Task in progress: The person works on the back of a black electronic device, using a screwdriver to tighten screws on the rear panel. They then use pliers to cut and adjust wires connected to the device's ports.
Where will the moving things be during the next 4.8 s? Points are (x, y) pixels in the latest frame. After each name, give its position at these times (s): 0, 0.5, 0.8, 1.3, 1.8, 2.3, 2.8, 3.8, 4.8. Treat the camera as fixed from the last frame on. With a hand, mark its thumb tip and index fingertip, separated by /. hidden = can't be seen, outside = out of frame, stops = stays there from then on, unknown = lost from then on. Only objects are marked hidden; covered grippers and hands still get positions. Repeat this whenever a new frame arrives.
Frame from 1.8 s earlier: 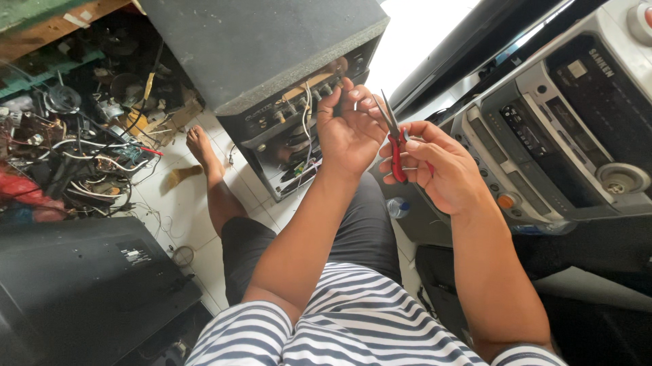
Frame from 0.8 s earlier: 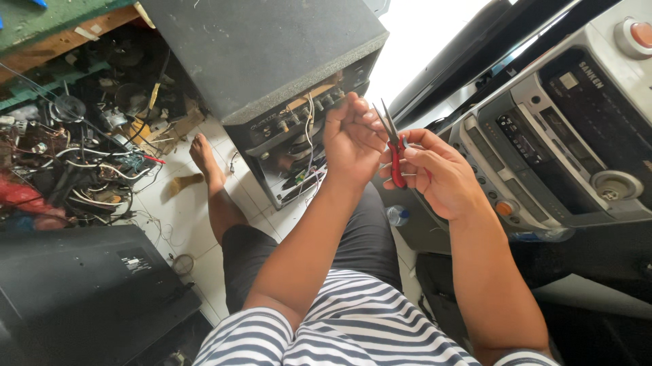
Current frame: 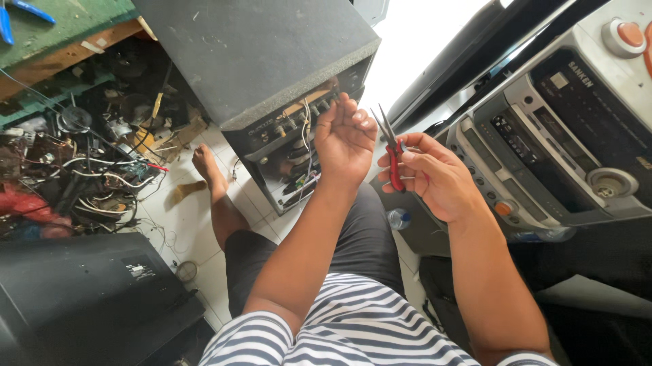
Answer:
red-handled needle-nose pliers: (392, 155) (385, 152) (384, 149) (372, 96) (243, 15) (254, 17) outside stops
red utility knife: hidden hidden hidden outside outside outside outside (392, 86) (406, 76)
left hand: (334, 106)/(345, 96) (334, 108)/(344, 98) (337, 111)/(344, 101) (352, 151)/(364, 152) (42, 89)/(84, 107) outside outside (330, 83)/(334, 27) (329, 86)/(332, 39)
right hand: (408, 163)/(397, 150) (397, 158)/(386, 145) (395, 156)/(385, 143) (394, 123)/(385, 100) (245, 50)/(247, 16) (254, 57)/(255, 12) outside (364, 93)/(363, 91) (362, 95)/(359, 97)

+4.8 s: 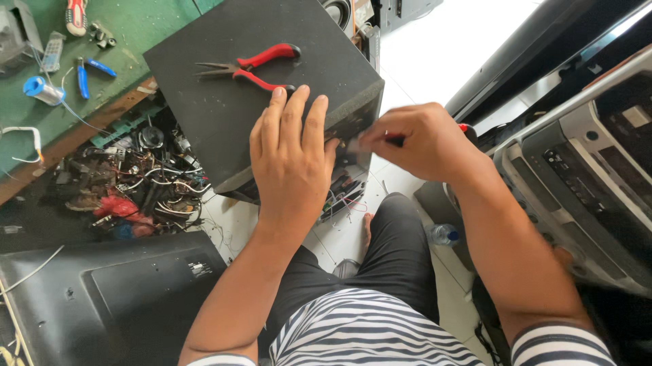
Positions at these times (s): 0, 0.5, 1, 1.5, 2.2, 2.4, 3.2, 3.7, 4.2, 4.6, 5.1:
red utility knife: (405, 138) (403, 141) (398, 140) (398, 143) (365, 166) (364, 167) (367, 165) (361, 169) (359, 171) (351, 175) (380, 216)
left hand: (330, 142)/(323, 106) (337, 146)/(320, 101) (338, 147)/(317, 102) (348, 157)/(318, 103) (341, 152)/(319, 107) (341, 152)/(318, 107) (340, 162)/(320, 110) (323, 179)/(323, 114) (315, 156)/(318, 118) (315, 159)/(318, 118) (302, 204)/(280, 149)
right hand: (366, 149)/(363, 152) (367, 139)/(358, 143) (363, 142)/(357, 146) (368, 145)/(365, 148) (358, 155)/(361, 154) (356, 155)/(358, 154) (358, 162)/(361, 160) (342, 159)/(353, 156) (346, 156)/(356, 153) (343, 158)/(345, 158) (362, 216)/(371, 198)

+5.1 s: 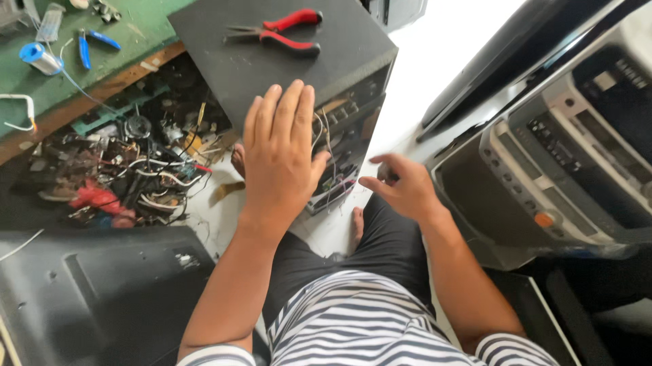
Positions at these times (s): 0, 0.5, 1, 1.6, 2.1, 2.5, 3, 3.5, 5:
red utility knife: (389, 177) (363, 162) (361, 165) (383, 131) (384, 129) (377, 145) (357, 145) (356, 140) (358, 137)
left hand: (319, 162)/(310, 96) (322, 135)/(310, 96) (322, 138)/(310, 96) (332, 130)/(307, 94) (329, 132)/(307, 93) (312, 159)/(304, 106) (313, 148)/(289, 114) (302, 147)/(288, 113) (314, 154)/(286, 113)
right hand: (369, 183)/(377, 167) (349, 162)/(346, 156) (344, 165)/(344, 158) (345, 129)/(345, 128) (350, 139)/(351, 138) (359, 150)/(361, 142) (325, 149)/(327, 139) (324, 143)/(331, 140) (330, 152)/(337, 146)

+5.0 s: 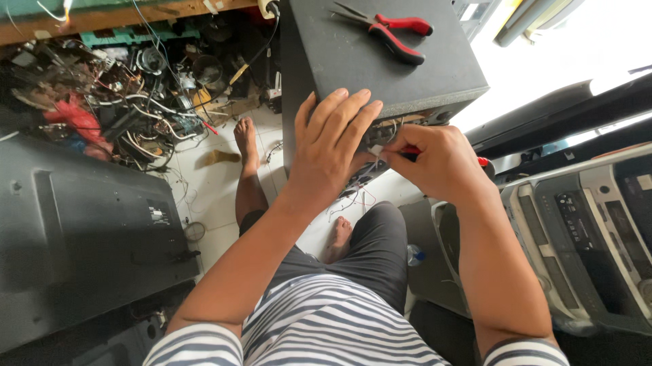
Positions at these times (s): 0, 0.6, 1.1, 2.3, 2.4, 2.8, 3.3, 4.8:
red-handled needle-nose pliers: (383, 26) (383, 26) (383, 26) (435, 192) (434, 188) (440, 179) (442, 165) (439, 218)
red utility knife: (421, 154) (426, 210) (233, 57) outside stops
left hand: (381, 155)/(379, 107) (375, 188)/(379, 182) (239, 90)/(269, 96) (404, 203)/(400, 197) (409, 175)/(410, 170) (422, 162)/(424, 150) (424, 159)/(426, 148) outside
right hand: (391, 158)/(400, 155) (437, 181)/(433, 170) (411, 81)/(424, 55) (447, 203)/(427, 209) (447, 197)/(428, 207) (448, 189)/(430, 198) (450, 182)/(434, 196) (459, 238)/(445, 258)

